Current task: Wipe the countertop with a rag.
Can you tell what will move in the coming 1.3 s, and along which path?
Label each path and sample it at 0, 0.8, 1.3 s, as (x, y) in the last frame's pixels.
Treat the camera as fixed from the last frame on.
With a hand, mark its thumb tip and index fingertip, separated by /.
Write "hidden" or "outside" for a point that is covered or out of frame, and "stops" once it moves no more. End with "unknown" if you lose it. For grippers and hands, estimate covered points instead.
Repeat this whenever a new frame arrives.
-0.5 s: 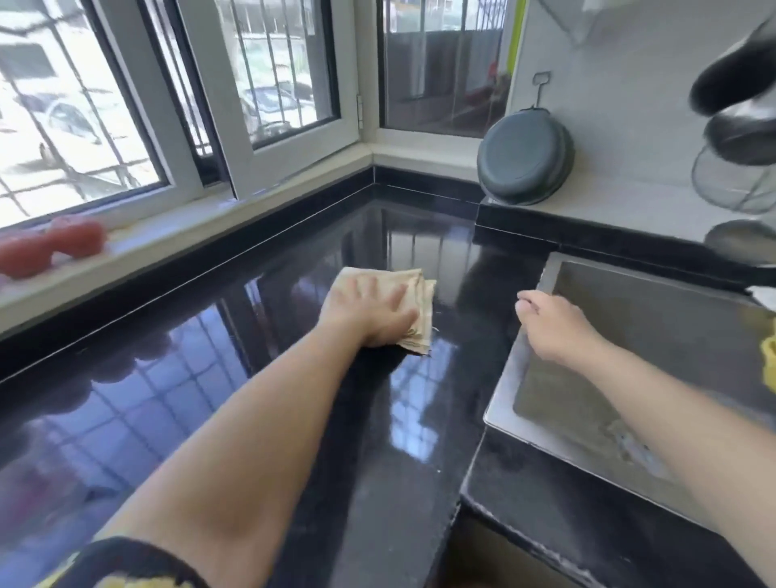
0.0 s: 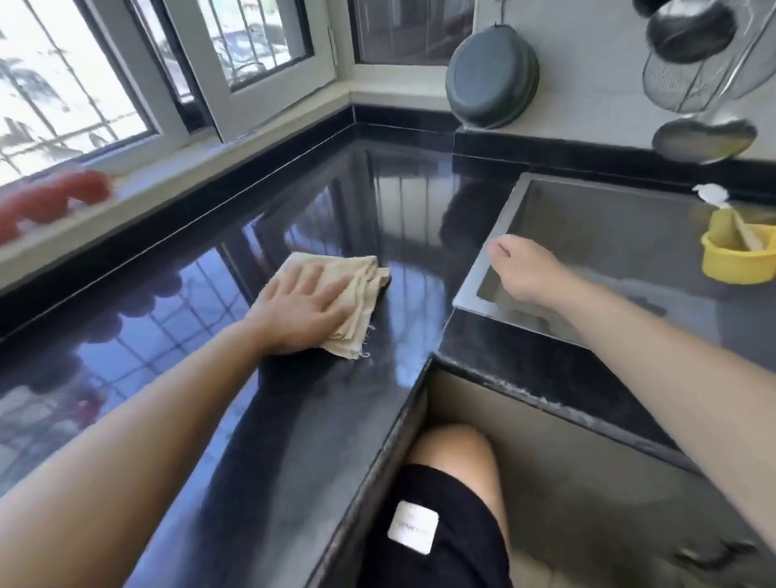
beige cloth rag: (330, 301) (705, 419) outside
left hand: (347, 301)/(352, 272) outside/(763, 375) outside
right hand: (498, 243)/(497, 270) outside outside

